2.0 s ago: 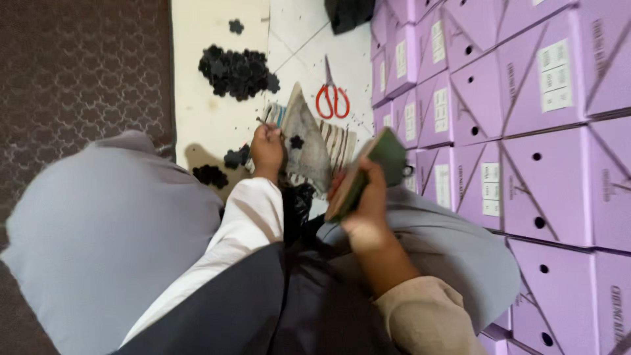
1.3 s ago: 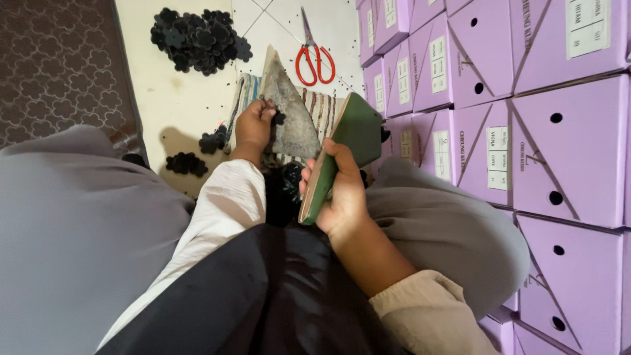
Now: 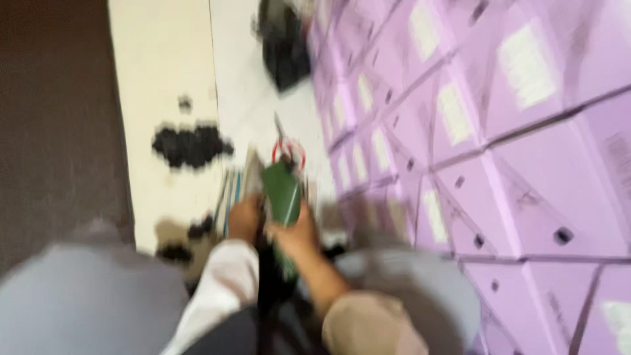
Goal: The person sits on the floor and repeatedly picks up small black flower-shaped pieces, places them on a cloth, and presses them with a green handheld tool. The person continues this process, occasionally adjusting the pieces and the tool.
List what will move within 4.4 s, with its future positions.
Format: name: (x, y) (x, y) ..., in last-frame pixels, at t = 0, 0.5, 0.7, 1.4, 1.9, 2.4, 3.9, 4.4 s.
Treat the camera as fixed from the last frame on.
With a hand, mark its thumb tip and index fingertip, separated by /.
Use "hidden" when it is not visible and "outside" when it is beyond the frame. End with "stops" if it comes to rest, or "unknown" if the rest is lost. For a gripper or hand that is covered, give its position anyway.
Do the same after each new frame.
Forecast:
green plastic shoe last: (282, 202) (269, 194) (265, 178) (273, 174) (268, 194) (278, 178) (270, 185) (268, 196)
right hand: (267, 225)/(290, 197) (269, 227)/(291, 190) (260, 209)/(289, 170) (265, 206)/(296, 171) (267, 230)/(287, 191) (270, 208)/(297, 172) (265, 216)/(291, 178) (267, 229)/(289, 191)

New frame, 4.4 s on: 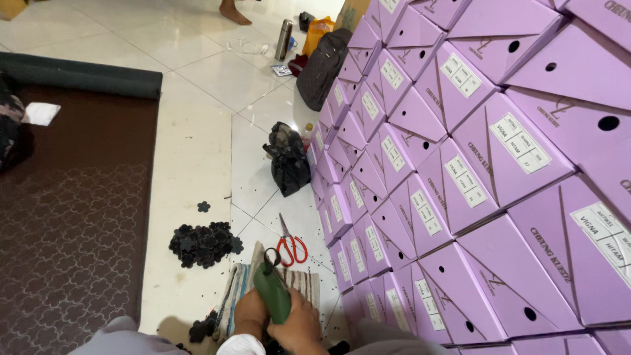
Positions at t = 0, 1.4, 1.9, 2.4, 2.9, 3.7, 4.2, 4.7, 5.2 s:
green plastic shoe last: (273, 293) (275, 295) (275, 296) (276, 296) (302, 292) (319, 299) stops
left hand: (266, 294)/(264, 296) (268, 290)/(267, 291) (269, 287)/(267, 287) (266, 289)/(266, 289) (268, 290)/(266, 289) (268, 298)/(266, 295) (262, 311)/(259, 294) stops
right hand: (271, 329)/(293, 288) (269, 332)/(294, 291) (270, 325)/(292, 285) (270, 332)/(292, 290) (287, 314)/(313, 293) (314, 306)/(339, 299) (273, 296)/(273, 293) (274, 303)/(275, 299) (276, 302)/(278, 298)

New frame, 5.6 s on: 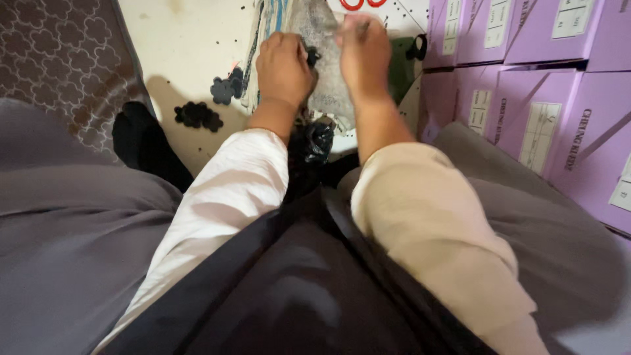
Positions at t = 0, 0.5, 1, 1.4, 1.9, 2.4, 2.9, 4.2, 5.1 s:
green plastic shoe last: (402, 67) (402, 67) (402, 67) (402, 67) (402, 67) (402, 67) (402, 67) outside (330, 27)
thin metal hole punch: (359, 30) (330, 40) (332, 40) (331, 36) (322, 43) (316, 40) hidden hidden hidden
black flower-shaped piece: (313, 56) (306, 38) (304, 39) (304, 39) (304, 37) (304, 36) hidden hidden hidden
left hand: (302, 58)/(300, 54) (300, 42)/(290, 32) (305, 59)/(284, 32) (300, 54)/(289, 33) (302, 48)/(296, 40) (304, 46)/(295, 39) (312, 44)/(311, 19) (307, 35)/(314, 24) (307, 37)/(316, 24)
right hand: (347, 19)/(347, 20) (332, 35)/(337, 30) (335, 35)/(339, 29) (330, 35)/(333, 28) (324, 45)/(327, 39) (318, 41)/(319, 35) (313, 42)/(316, 34) outside (318, 68)/(349, 34)

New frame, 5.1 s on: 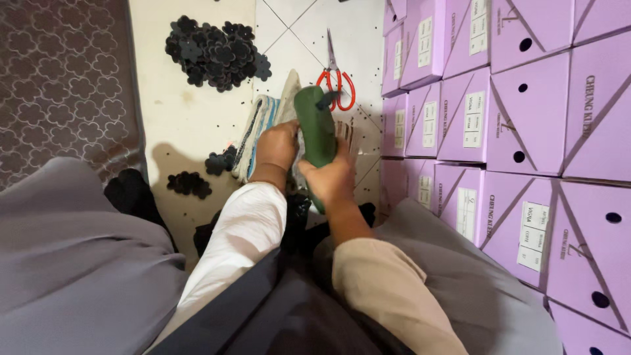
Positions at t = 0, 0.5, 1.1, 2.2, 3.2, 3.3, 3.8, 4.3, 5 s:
green plastic shoe last: (317, 133) (307, 129) (312, 136) (319, 132) (367, 172) stops
thin metal hole punch: hidden hidden hidden hidden (296, 132) (297, 129) (303, 116) (305, 112) (316, 121)
black flower-shaped piece: hidden hidden hidden hidden (288, 131) (290, 131) (291, 107) (298, 100) (288, 88)
left hand: (291, 132)/(299, 123) (291, 133)/(297, 126) (289, 132)/(295, 127) (289, 135)/(296, 127) (284, 140)/(282, 125) (284, 141)/(282, 126) (291, 116)/(284, 106) (294, 109)/(290, 104) (287, 97)/(277, 87)
right hand: (303, 158)/(328, 135) (302, 153)/(324, 128) (302, 161)/(324, 135) (303, 162)/(324, 142) (290, 135)/(295, 123) (295, 135)/(296, 128) (304, 125)/(304, 117) (307, 121)/(307, 126) (315, 130)/(305, 138)

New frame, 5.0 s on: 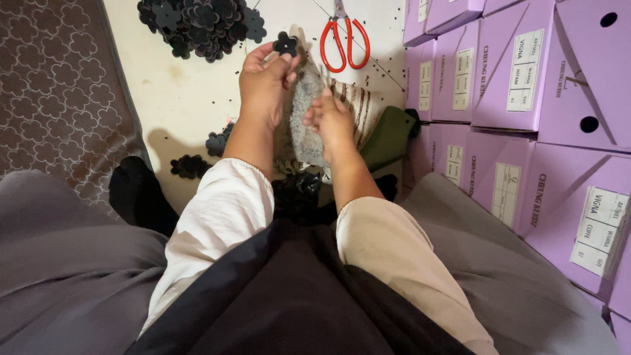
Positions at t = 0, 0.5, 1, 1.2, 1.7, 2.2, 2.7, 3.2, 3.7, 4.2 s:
thin metal hole punch: (324, 82) (328, 107) (327, 103) (326, 102) (333, 104) (332, 101) (329, 102) (325, 104) (322, 104) (321, 107)
black flower-shaped piece: (286, 44) (262, 70) hidden hidden hidden hidden hidden hidden hidden hidden
small stack of black flower-shaped pieces: (193, 167) (193, 167) (193, 167) (193, 167) (193, 167) (195, 162) (197, 158) (202, 143) (199, 132) (195, 121)
left hand: (286, 56)/(274, 44) (264, 67)/(261, 62) (191, 74)/(183, 69) (176, 114)/(169, 110) (234, 149)/(220, 121) (226, 150)/(208, 122) (211, 165)/(189, 145) (212, 145)/(196, 137) (211, 134)/(197, 131) (197, 117)/(186, 115)
right hand: (324, 92)/(312, 103) (324, 109)/(315, 119) (323, 109)/(316, 118) (324, 107)/(317, 115) (329, 112)/(323, 119) (323, 114)/(320, 121) (322, 114)/(319, 121) (320, 113)/(318, 122) (315, 114)/(314, 124) (318, 116)/(322, 110)

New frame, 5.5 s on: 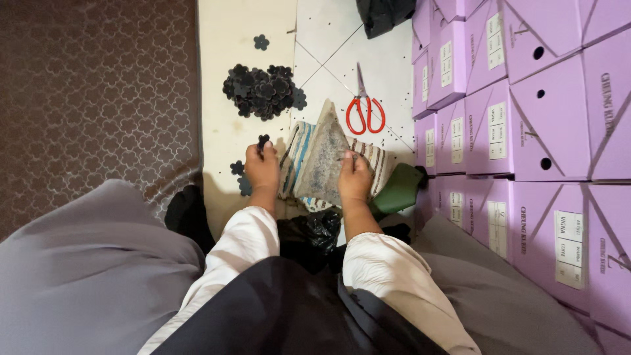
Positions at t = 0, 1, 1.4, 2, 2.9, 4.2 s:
thin metal hole punch: (346, 153) (355, 158) (356, 160) (360, 162) stops
small stack of black flower-shaped pieces: (263, 144) (280, 145) (285, 146) (313, 153) stops
left hand: (269, 141)/(265, 147) (285, 146)/(277, 143) (294, 145)/(290, 144) (322, 153)/(317, 150) stops
right hand: (347, 152)/(346, 152) (360, 153)/(355, 161) (363, 154)/(358, 159) (368, 157)/(361, 163) (369, 158)/(362, 165) (370, 163)/(362, 169)

